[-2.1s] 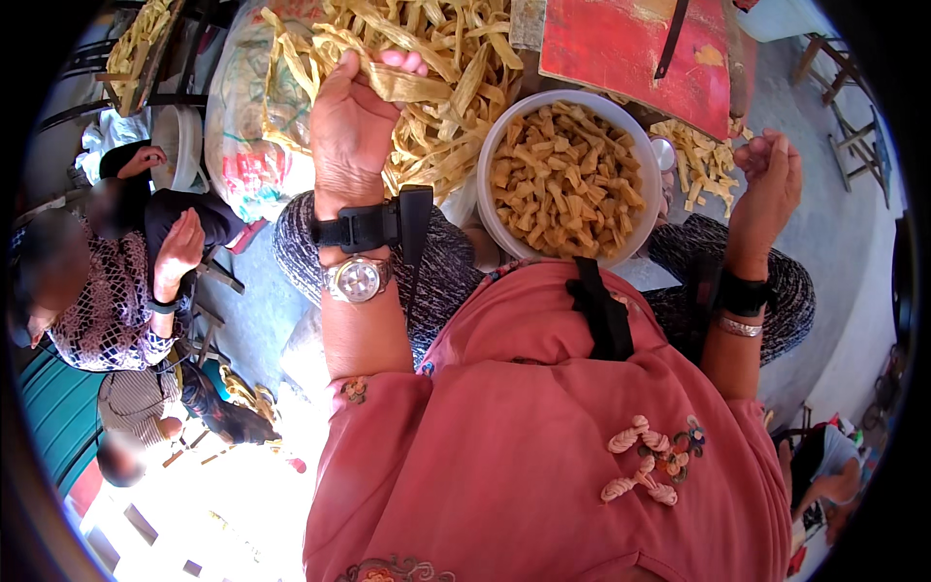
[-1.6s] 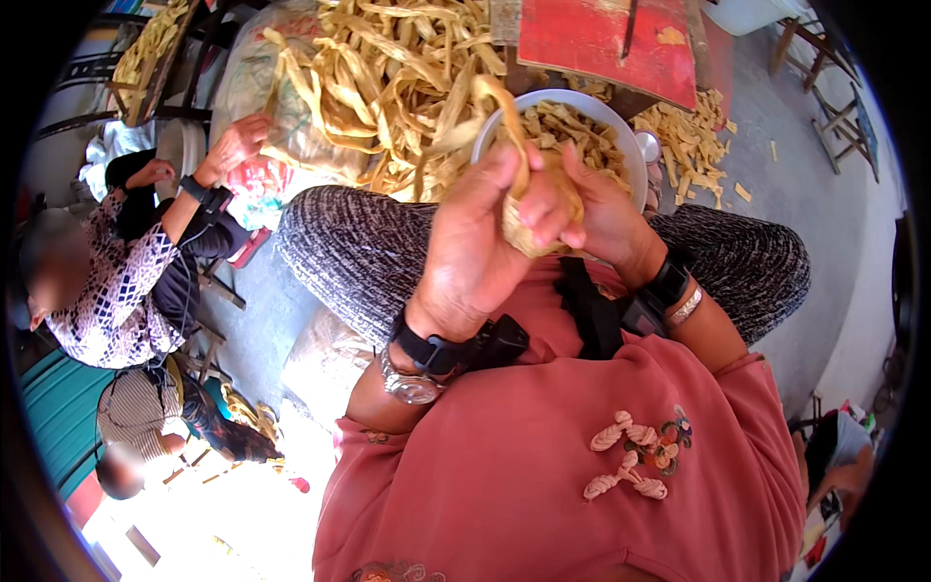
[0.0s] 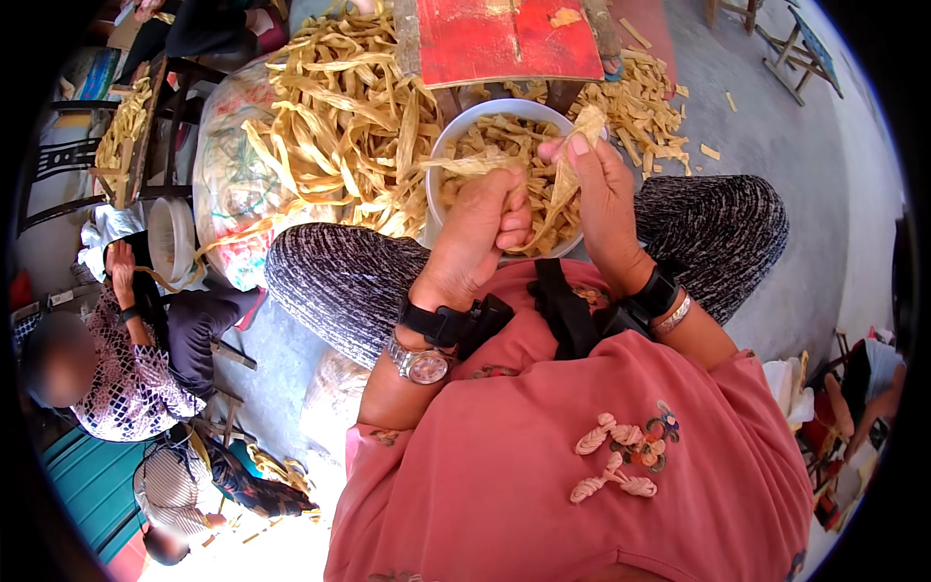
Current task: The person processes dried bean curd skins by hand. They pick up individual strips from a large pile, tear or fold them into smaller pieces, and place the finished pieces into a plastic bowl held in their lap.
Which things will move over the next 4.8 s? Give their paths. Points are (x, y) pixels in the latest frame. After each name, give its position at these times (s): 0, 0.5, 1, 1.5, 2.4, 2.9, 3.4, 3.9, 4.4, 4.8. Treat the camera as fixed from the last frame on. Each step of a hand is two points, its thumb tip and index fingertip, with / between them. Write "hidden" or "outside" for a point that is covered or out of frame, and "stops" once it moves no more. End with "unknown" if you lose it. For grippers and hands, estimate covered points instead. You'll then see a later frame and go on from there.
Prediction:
long dried bean curd strip: (560, 189) (534, 204) (500, 203) (504, 203) (523, 210) (548, 182) (529, 200) (501, 209) (569, 139) (568, 117)
bean curd knot: hidden hidden hidden hidden hidden (479, 195) (452, 182) (412, 175) (430, 35) (437, 4)
left hand: (515, 169)/(511, 201) (518, 210)/(527, 187) (513, 187)/(516, 160) (492, 186)/(508, 145) (505, 165)/(520, 141) (453, 156)/(522, 170) (495, 173)/(507, 176) (466, 170)/(463, 166) (463, 43)/(460, 50) (458, 7)/(462, 17)
right hand: (581, 136)/(556, 152) (528, 174)/(530, 196) (525, 183)/(519, 202) (536, 175)/(520, 203) (534, 160)/(527, 163) (595, 158)/(587, 186) (551, 215)/(553, 205) (508, 200)/(532, 208) (563, 71)/(584, 89) (569, 27)/(588, 44)

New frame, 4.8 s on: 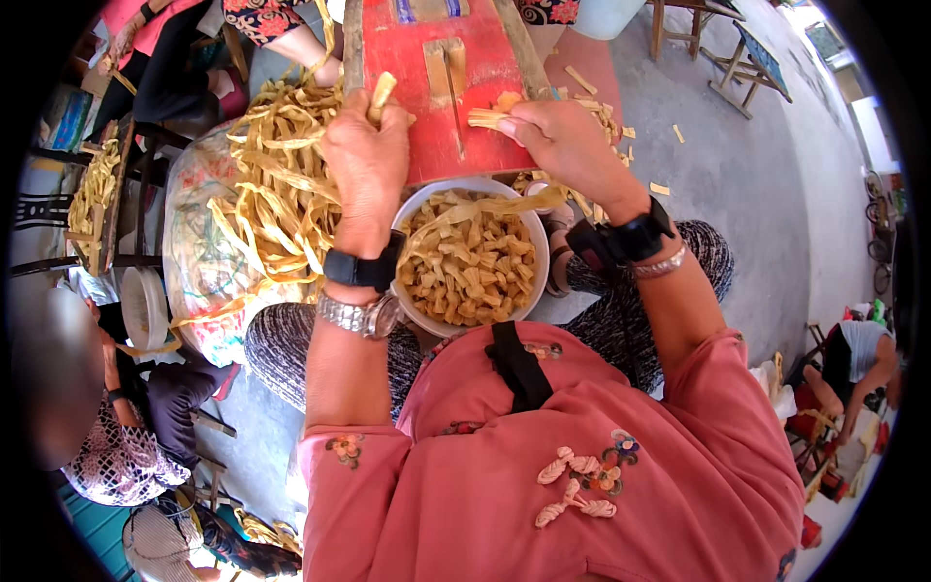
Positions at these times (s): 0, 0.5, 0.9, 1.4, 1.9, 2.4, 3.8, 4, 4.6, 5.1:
long dried bean curd strip: (509, 204) (446, 297) (478, 296) (497, 328) (487, 339) (488, 309) (469, 273) (469, 279) (457, 246) (501, 186)
bean curd knot: hidden hidden hidden hidden hidden hidden (400, 270) (379, 261) (352, 215) (419, 93)
left hand: (402, 98)/(405, 109) (481, 276)/(489, 261) (454, 273)/(458, 259) (462, 325)/(484, 305) (468, 337)/(493, 278) (500, 308)/(481, 243) (378, 242)/(433, 241) (422, 252)/(442, 261) (380, 224)/(381, 219) (424, 104)/(421, 114)
right hand: (507, 113)/(527, 125) (474, 313)/(472, 312) (496, 263)/(478, 281) (483, 289)/(481, 309) (506, 327)/(476, 300) (497, 286)/(487, 272) (513, 286)/(534, 291) (505, 289)/(519, 292) (503, 247)/(523, 259) (513, 114)/(534, 131)

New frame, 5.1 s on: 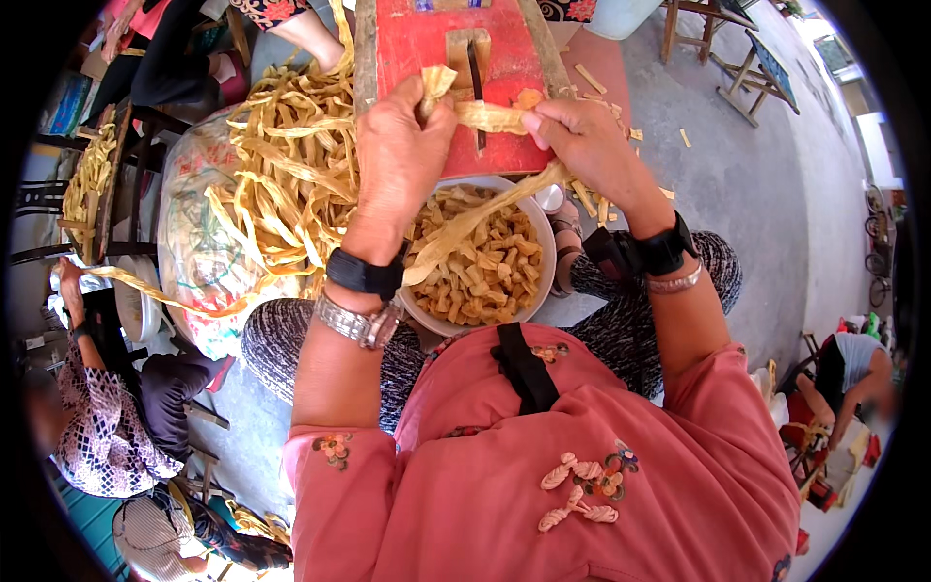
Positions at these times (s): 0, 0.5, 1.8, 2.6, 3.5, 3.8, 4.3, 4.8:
long dried bean curd strip: (516, 189) (531, 190) (500, 285) (465, 359) (451, 369) (457, 350) (467, 344) (476, 336)
bean curd knot: (435, 87) (414, 70) hidden hidden hidden hidden hidden hidden
left hand: (440, 100)/(436, 110) (437, 84)/(419, 109) (426, 245)/(462, 258) (478, 385)/(470, 386) (426, 343)/(456, 329) (441, 343)/(455, 294) (424, 310)/(472, 303) (369, 303)/(435, 317)
right hand: (532, 115)/(552, 134) (550, 112)/(570, 134) (528, 295)/(516, 322) (473, 344)/(472, 363) (468, 346)/(461, 356) (483, 319)/(460, 340) (495, 296)/(468, 292) (502, 314)/(518, 323)

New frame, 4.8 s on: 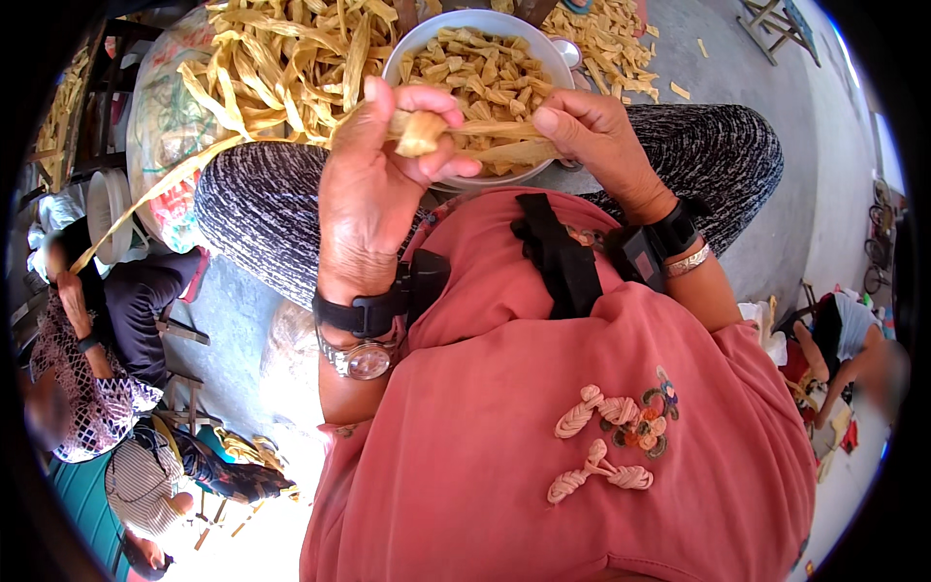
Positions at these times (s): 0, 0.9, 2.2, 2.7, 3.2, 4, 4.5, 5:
long dried bean curd strip: (502, 138) (466, 121) outside (608, 8) (686, 53) (539, 58) (500, 91) (492, 78)
bean curd knot: (417, 132) (374, 100) outside hidden hidden hidden hidden hidden
left hand: (360, 79)/(450, 102) (430, 81)/(449, 91) outside (510, 124)/(495, 110) (606, 102)/(630, 100) (535, 76)/(537, 63) (479, 82)/(479, 56) (473, 50)/(495, 21)
right hand: (535, 117)/(549, 143) (487, 133)/(513, 148) outside unknown

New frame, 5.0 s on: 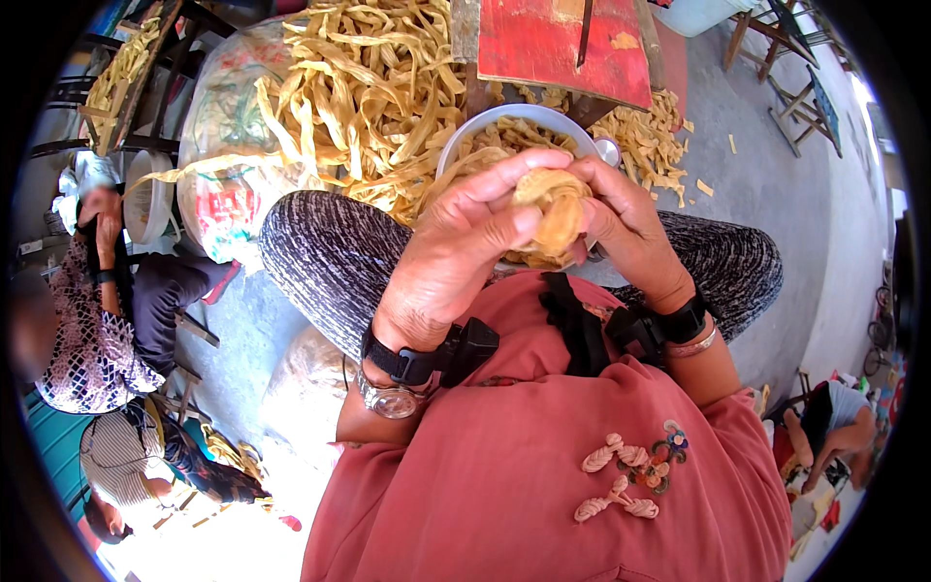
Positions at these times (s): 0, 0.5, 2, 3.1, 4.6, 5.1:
long dried bean curd strip: (550, 214) (551, 210) (556, 209) (649, 114) (582, 240) (570, 280)
bean curd knot: hidden hidden (481, 162) outside hidden hidden
left hand: (543, 200)/(561, 162) (530, 166)/(578, 169) (537, 169)/(541, 179) outside (587, 256)/(579, 254) (576, 265)/(589, 223)
right hand: (569, 210)/(552, 196) (593, 186)/(564, 165) (585, 236)/(571, 222) (675, 33)/(679, 57) (598, 194)/(588, 228) (598, 255)/(565, 241)

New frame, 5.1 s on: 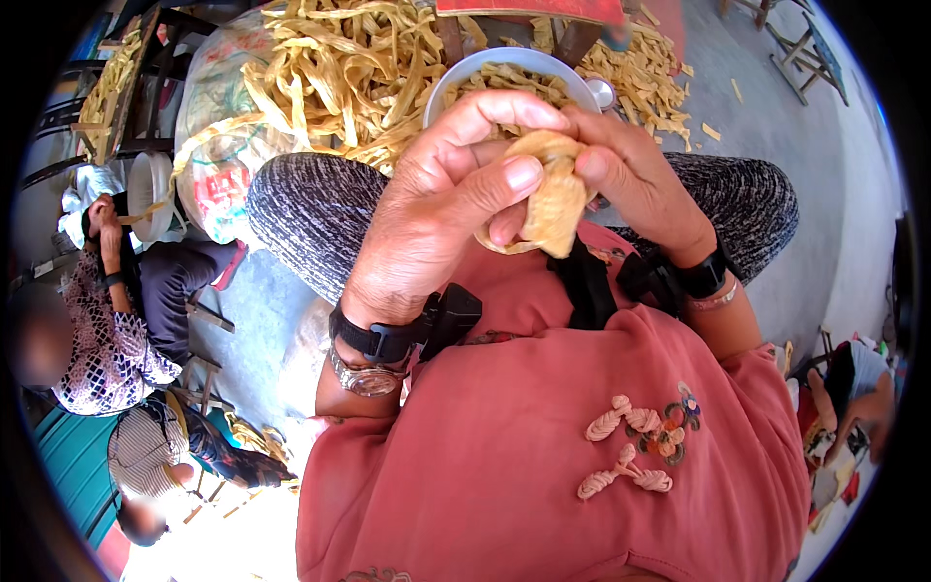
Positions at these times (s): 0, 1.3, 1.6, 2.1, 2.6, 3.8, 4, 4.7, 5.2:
long dried bean curd strip: (545, 189) (543, 153) (540, 148) (541, 69) (571, 35) (613, 163) (587, 173) (593, 195) (569, 155)
bean curd knot: hidden (504, 138) (470, 132) (438, 32) outside hidden hidden hidden hidden
left hand: (544, 166)/(556, 123) (479, 88)/(545, 130) (528, 126)/(526, 135) (479, 38)/(482, 35) outside (618, 205)/(577, 256) (576, 195)/(568, 173) (587, 202)/(612, 141) (547, 116)/(593, 112)
right hand: (571, 156)/(540, 155) (588, 155)/(572, 173) (551, 150)/(553, 168) (590, 80)/(607, 116) outside (633, 112)/(576, 120) (582, 128)/(567, 181) (611, 167)/(596, 159) (599, 99)/(568, 93)

